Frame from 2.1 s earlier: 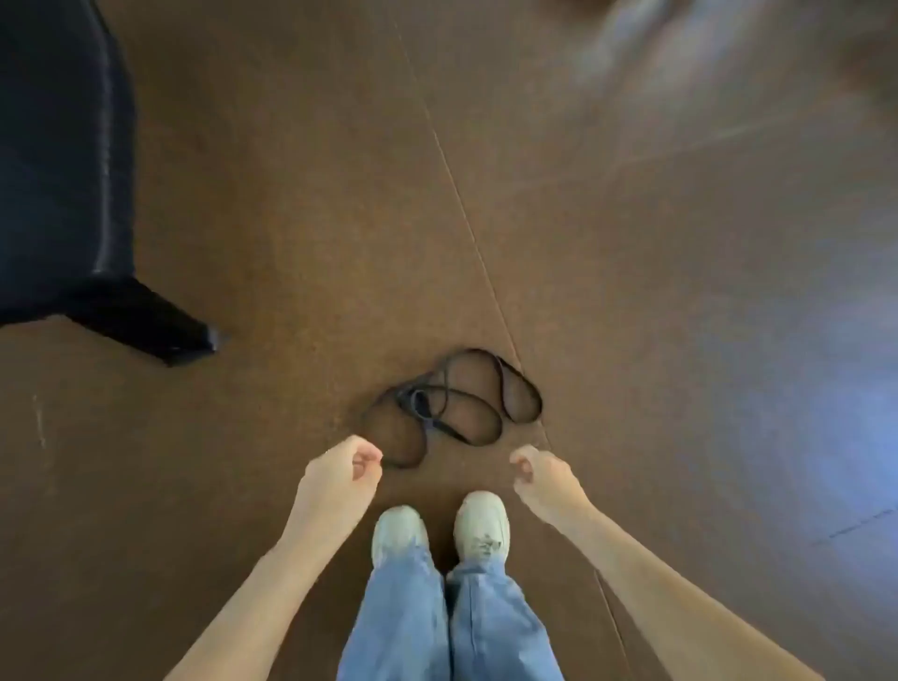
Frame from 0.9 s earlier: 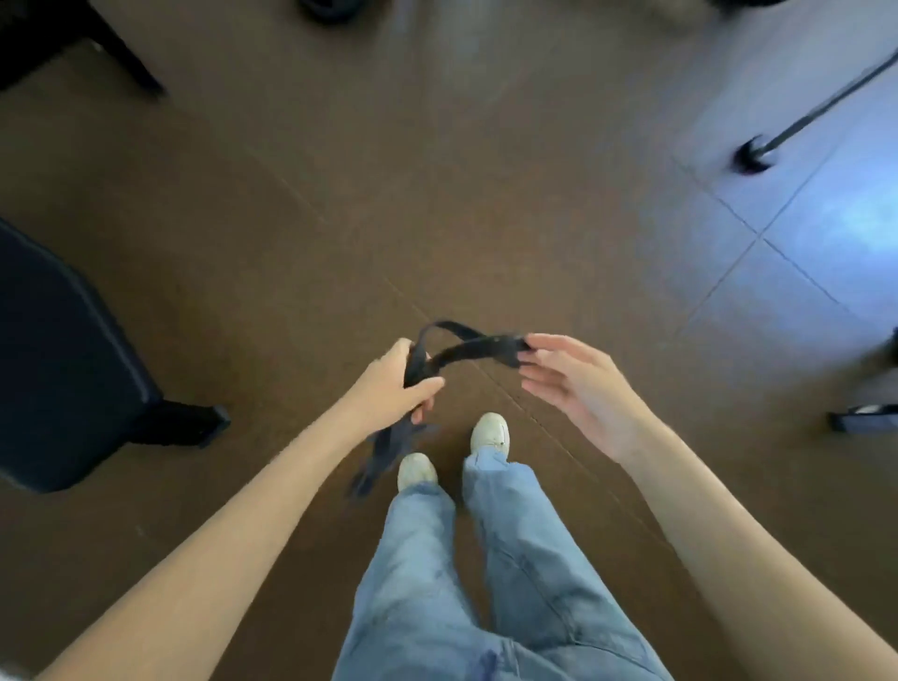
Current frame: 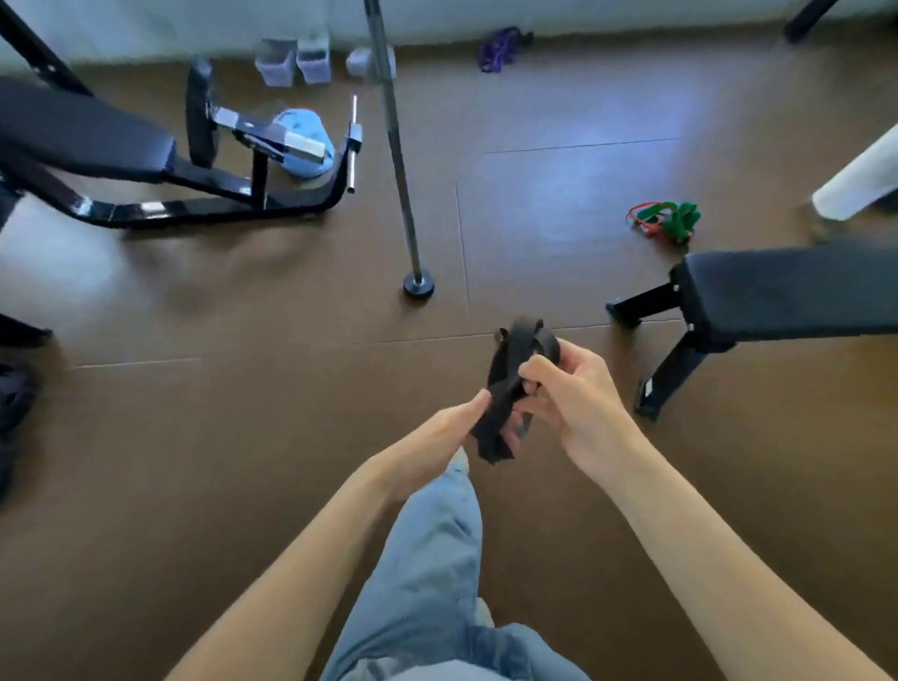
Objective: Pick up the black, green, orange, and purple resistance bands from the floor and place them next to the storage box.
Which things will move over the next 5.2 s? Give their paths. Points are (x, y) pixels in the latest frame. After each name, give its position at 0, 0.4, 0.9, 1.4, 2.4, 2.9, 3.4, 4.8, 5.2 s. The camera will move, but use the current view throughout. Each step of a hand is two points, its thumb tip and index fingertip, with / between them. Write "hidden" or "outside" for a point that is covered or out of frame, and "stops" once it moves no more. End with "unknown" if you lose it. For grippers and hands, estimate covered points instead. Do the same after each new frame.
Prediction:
black resistance band: (511, 379) (572, 148) (658, 24) outside (630, 146) (615, 132) outside outside (459, 40)
tangled green and orange resistance bands: (666, 220) (666, 220) (666, 220) (666, 220) (666, 220) (672, 152) outside outside (472, 43)
left hand: (497, 392)/(526, 420) (580, 120)/(584, 108) outside outside (646, 143)/(640, 136) (630, 122)/(625, 123) outside outside (473, 34)/(464, 38)
right hand: (516, 362)/(514, 357) (606, 181)/(613, 189) (634, 42)/(636, 54) outside (667, 182)/(675, 180) (662, 139)/(663, 144) outside outside (490, 48)/(478, 46)

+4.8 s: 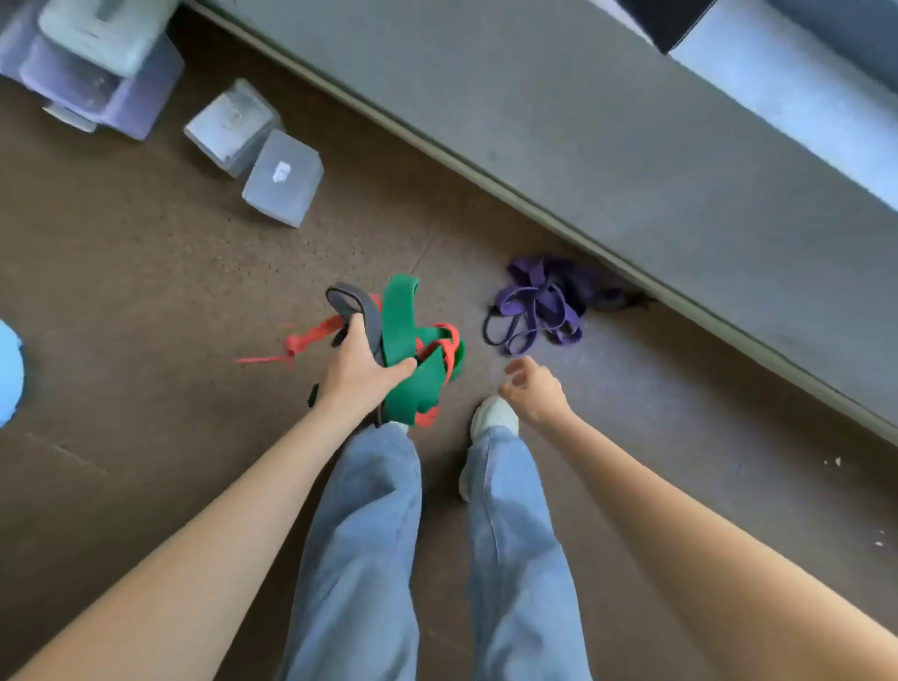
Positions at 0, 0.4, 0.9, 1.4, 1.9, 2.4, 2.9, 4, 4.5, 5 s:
black resistance band: (358, 316) (440, 301) (360, 333) outside hidden hidden outside outside outside outside
tangled green and orange resistance bands: (414, 358) (463, 326) (410, 367) outside outside outside outside (90, 235) stops
purple resistance band: (543, 300) (543, 300) (461, 363) outside outside outside outside (132, 215) stops
left hand: (413, 357)/(372, 319) (464, 331)/(443, 316) (401, 357)/(368, 344) outside unknown
right hand: (501, 386)/(507, 371) (516, 326)/(502, 292) (466, 359)/(465, 334) outside outside outside outside (1, 136)/outside outside outside

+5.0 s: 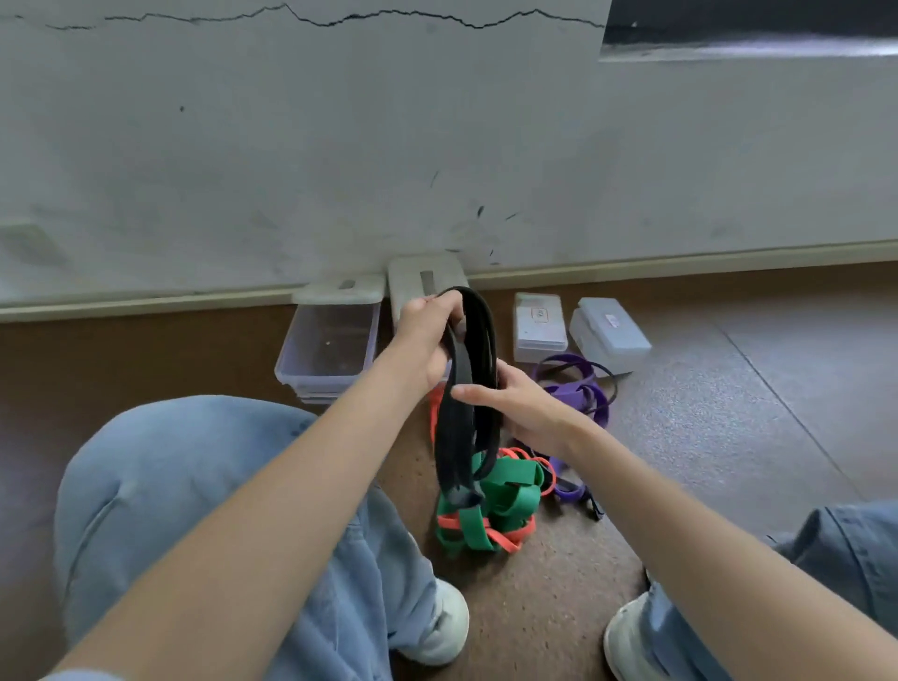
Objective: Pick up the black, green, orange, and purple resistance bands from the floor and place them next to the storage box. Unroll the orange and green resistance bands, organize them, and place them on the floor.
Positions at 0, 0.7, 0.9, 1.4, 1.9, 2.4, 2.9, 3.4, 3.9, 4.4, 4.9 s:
black resistance band: (466, 393) (644, 400) (672, 408) (666, 413) stops
tangled green and orange resistance bands: (494, 503) (494, 503) (494, 503) (494, 503) (487, 506) (483, 433) (481, 419) (597, 391) (478, 400) (568, 481) (527, 435)
left hand: (457, 320)/(455, 311) (629, 356)/(625, 358) (591, 388)/(584, 379) (550, 415)/(544, 398) (503, 478)/(493, 463) (506, 378)/(489, 380) (506, 287)/(514, 306) (545, 377)/(551, 377) (547, 338)/(541, 322) (529, 423)/(520, 442) (574, 327)/(571, 326)
right hand: (449, 392)/(448, 372) (634, 405)/(659, 393) (662, 403)/(688, 388) (570, 429)/(590, 423) (545, 465)/(556, 461) (526, 366)/(535, 377) (507, 393)/(511, 320) (638, 311)/(645, 329) (549, 409)/(539, 352) (612, 307)/(605, 309) (596, 340)/(575, 344)

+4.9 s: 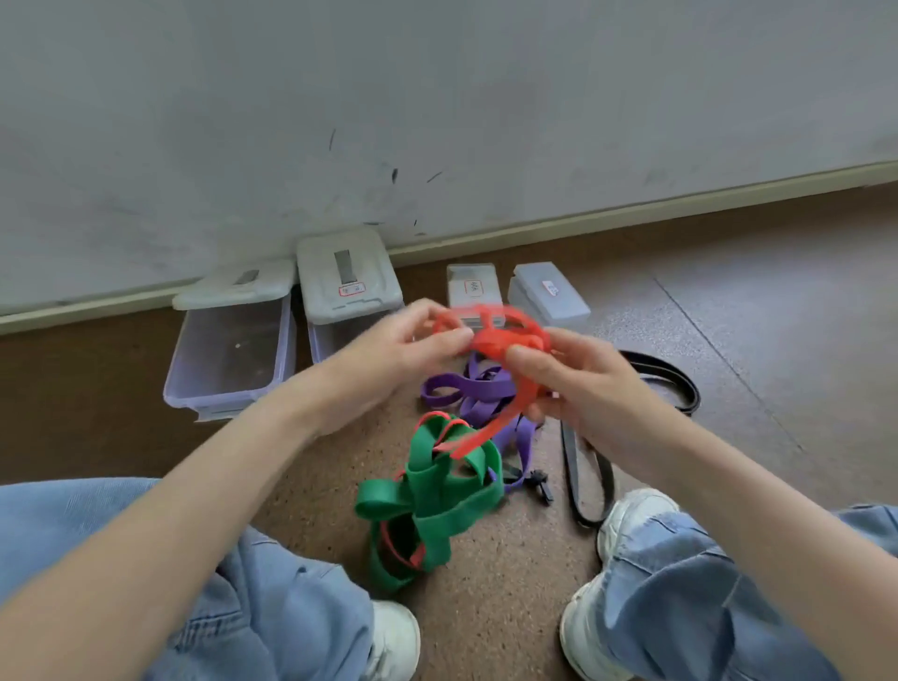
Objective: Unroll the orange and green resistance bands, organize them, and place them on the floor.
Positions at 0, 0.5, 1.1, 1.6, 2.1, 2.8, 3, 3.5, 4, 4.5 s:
tangled green and orange resistance bands: (442, 470) (450, 470) (496, 436) (458, 424) (453, 397) (464, 403) (472, 381) (503, 444) (420, 386) (486, 447)
left hand: (483, 336)/(482, 330) (491, 303)/(501, 340) (478, 354)/(509, 396) (457, 378)/(458, 368) (424, 315)/(439, 337) (443, 325)/(453, 312) (434, 301)/(442, 286) (496, 414)/(498, 376) (307, 242)/(306, 267) (465, 412)/(461, 325)
right hand: (507, 356)/(485, 359) (490, 424)/(464, 409) (546, 348)/(532, 358) (491, 384)/(503, 325) (477, 410)/(500, 409) (537, 390)/(523, 356) (510, 418)/(502, 385) (505, 380)/(485, 369) (564, 377)/(578, 382) (492, 365)/(490, 372)

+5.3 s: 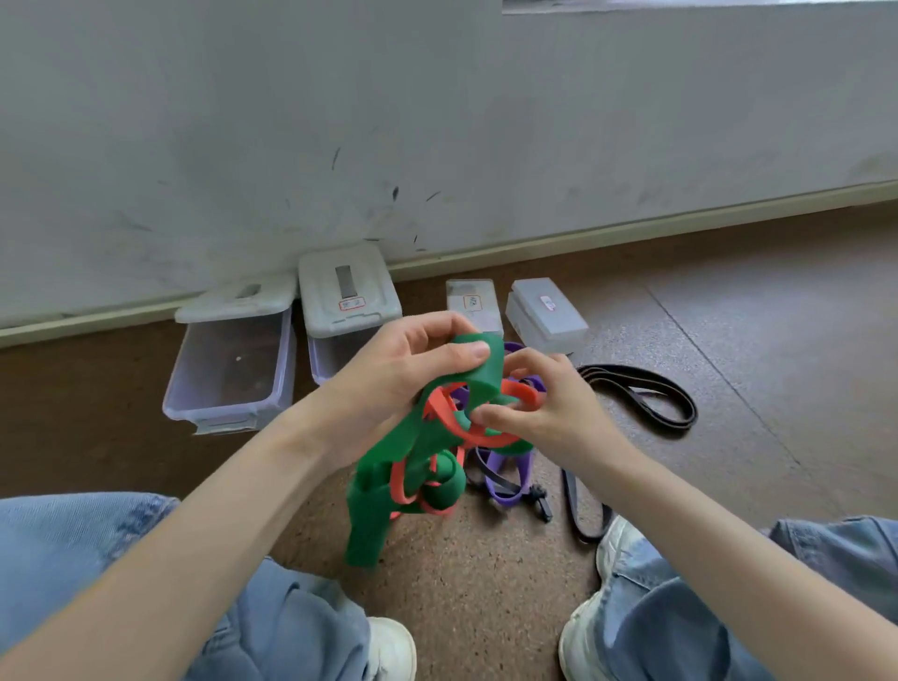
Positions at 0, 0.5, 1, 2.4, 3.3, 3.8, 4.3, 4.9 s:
tangled green and orange resistance bands: (442, 435) (491, 469) (478, 442) (473, 489) (438, 482) (476, 465) (447, 470) (477, 437)
left hand: (488, 346)/(490, 354) (409, 333)/(410, 359) (454, 262)/(456, 309) (485, 396)/(474, 397) (377, 292)/(385, 311) (470, 451)/(480, 400) (492, 355)/(501, 360) (485, 455)/(484, 396)
right hand: (468, 411)/(485, 375) (570, 390)/(579, 388) (563, 385)/(560, 377) (500, 353)/(504, 303) (468, 449)/(475, 449) (498, 375)/(496, 391) (504, 453)/(458, 413) (491, 347)/(484, 350)

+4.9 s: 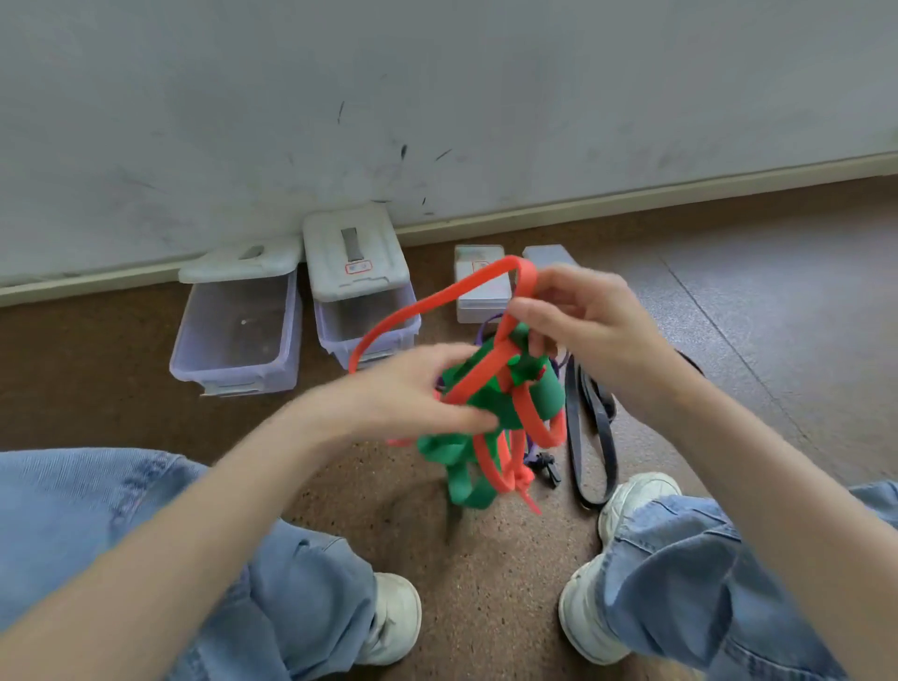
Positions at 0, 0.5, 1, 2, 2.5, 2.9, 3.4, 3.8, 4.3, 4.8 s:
tangled green and orange resistance bands: (491, 400) (483, 387) (523, 385) (470, 390) (478, 399) (475, 388) (465, 404) (480, 403) (485, 425) (496, 441)
left hand: (498, 418)/(498, 359) (460, 301)/(468, 313) (522, 393)/(510, 329) (481, 294)/(474, 298) (506, 359)/(490, 326) (451, 324)/(457, 319) (420, 368)/(410, 315) (481, 275)/(493, 285) (489, 309)/(506, 308) (520, 398)/(488, 359)
right hand: (509, 307)/(502, 309) (512, 332)/(513, 300) (534, 298)/(523, 314) (474, 335)/(472, 337) (504, 318)/(492, 324) (545, 284)/(506, 299) (555, 260)/(529, 275) (539, 276)/(502, 274) (551, 262)/(513, 262) (546, 248)/(518, 243)

